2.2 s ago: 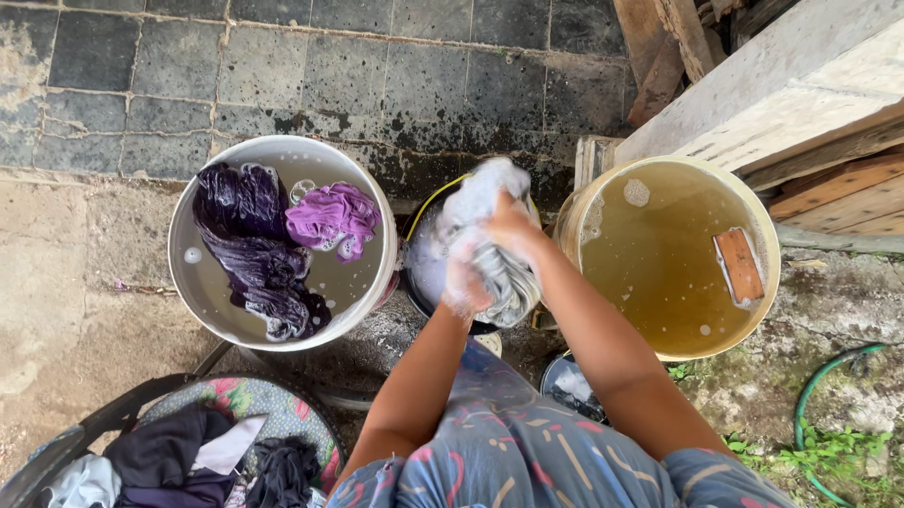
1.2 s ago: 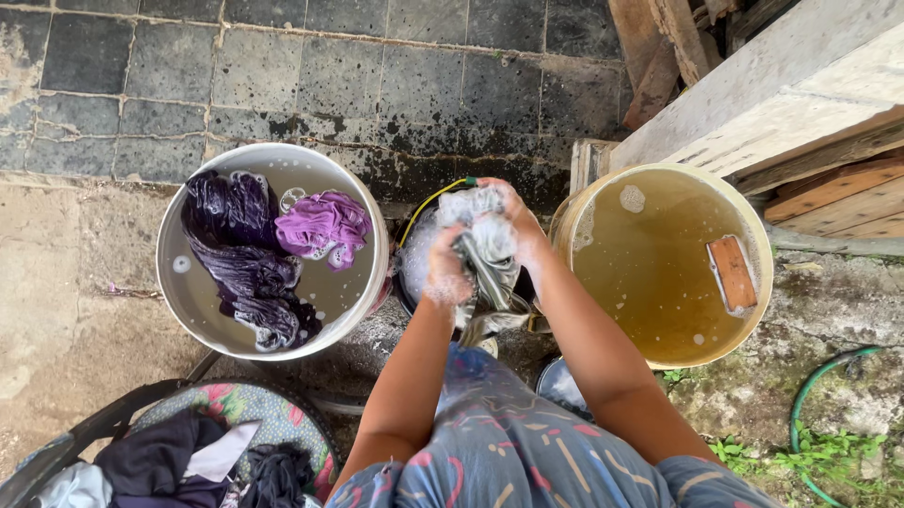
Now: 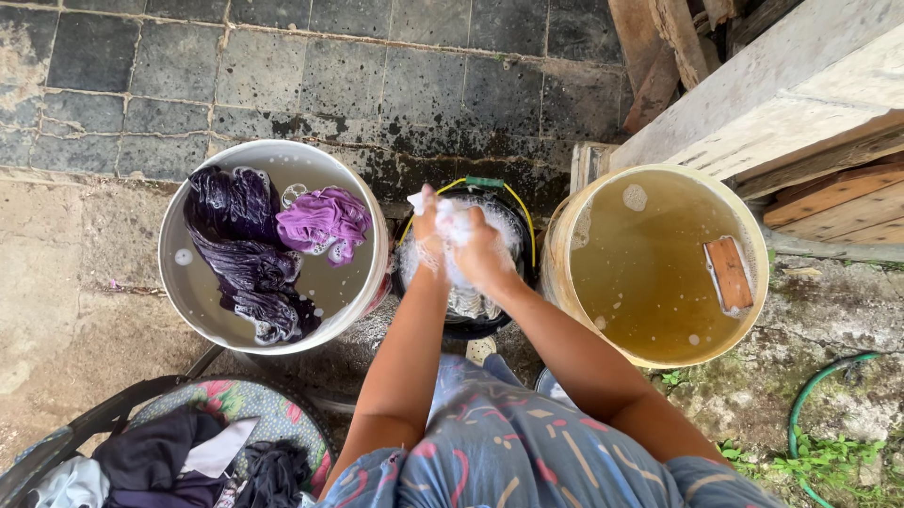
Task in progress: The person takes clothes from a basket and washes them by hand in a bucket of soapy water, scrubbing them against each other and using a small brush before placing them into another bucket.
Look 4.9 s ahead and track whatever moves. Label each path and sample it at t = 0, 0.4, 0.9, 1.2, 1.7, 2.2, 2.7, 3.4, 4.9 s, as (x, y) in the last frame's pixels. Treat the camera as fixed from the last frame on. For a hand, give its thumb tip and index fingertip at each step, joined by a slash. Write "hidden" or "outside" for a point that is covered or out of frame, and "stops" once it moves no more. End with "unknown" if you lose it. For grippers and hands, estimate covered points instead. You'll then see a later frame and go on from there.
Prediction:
grey and white striped garment: (459, 251) (474, 267) (480, 254) (467, 242) (471, 226) (458, 239) (428, 243) (486, 245) (509, 211)
left hand: (439, 198)/(450, 200) (426, 219)/(441, 219) (436, 213)/(475, 216) (430, 208)/(466, 203) (422, 216)/(477, 208) (465, 223)/(480, 223) (433, 209)/(447, 196) (477, 243)/(461, 226) (477, 168)/(466, 164)
right hand: (459, 235)/(455, 217) (484, 217)/(495, 231) (429, 285)/(454, 230) (473, 211)/(486, 213) (461, 258)/(477, 211) (479, 210)/(469, 216) (435, 282)/(447, 222) (507, 210)/(495, 203) (560, 186)/(557, 161)

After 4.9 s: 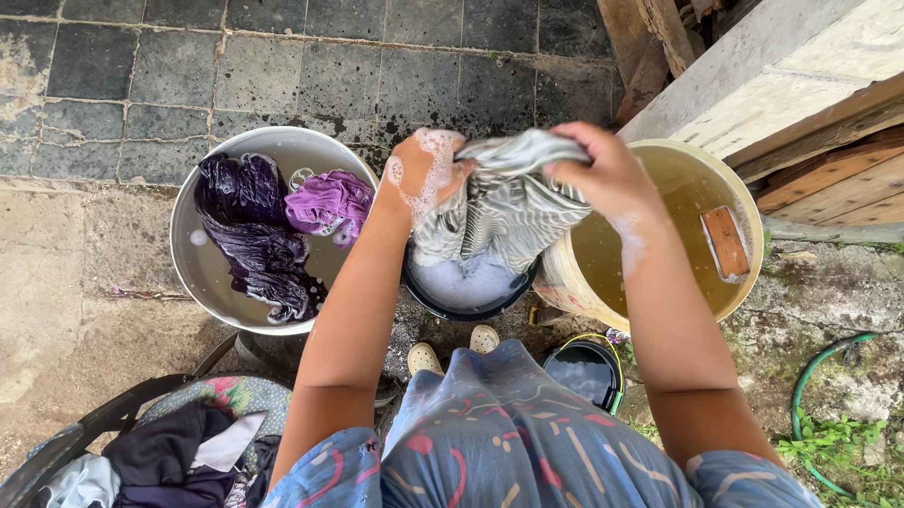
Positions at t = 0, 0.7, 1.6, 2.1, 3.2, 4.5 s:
grey and white striped garment: (501, 198) (490, 203) (462, 237) (478, 246) (486, 200) (463, 236)
left hand: (469, 157)/(459, 154) (431, 202)/(438, 184) (441, 211)/(459, 204) (458, 232)/(452, 213) (474, 160)/(466, 156) (469, 264)/(466, 235)
right hand: (550, 170)/(546, 146) (485, 190)/(497, 158) (484, 251)/(490, 179) (515, 237)/(508, 212) (523, 173)/(532, 157) (473, 285)/(471, 275)

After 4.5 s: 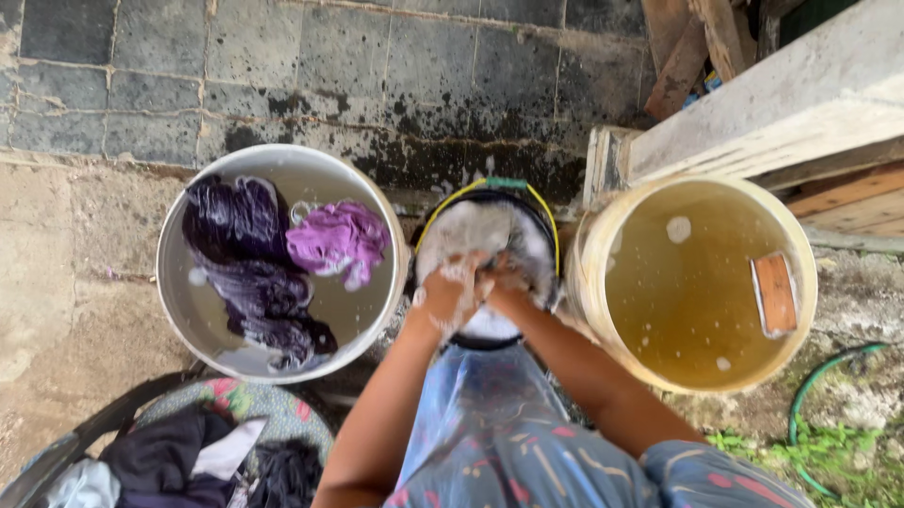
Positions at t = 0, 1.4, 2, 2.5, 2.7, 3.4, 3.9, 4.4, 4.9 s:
grey and white striped garment: (477, 247) (527, 239) (481, 277) (536, 264) (589, 209) (515, 260) (486, 256) (496, 275) (501, 275)
left hand: (486, 286)/(483, 254) (469, 220)/(479, 219) (446, 260)/(454, 256) (480, 227)/(503, 221) (464, 230)/(483, 218) (488, 270)/(479, 238) (458, 269)/(462, 276) (464, 239)/(485, 238) (465, 250)/(494, 242)
right hand: (485, 295)/(483, 284) (560, 233)/(565, 223) (484, 258)/(481, 248) (588, 222)/(585, 185) (660, 186)/(668, 126) (504, 263)/(486, 236) (481, 255)/(470, 239) (519, 304)/(513, 284) (531, 302)/(555, 264)

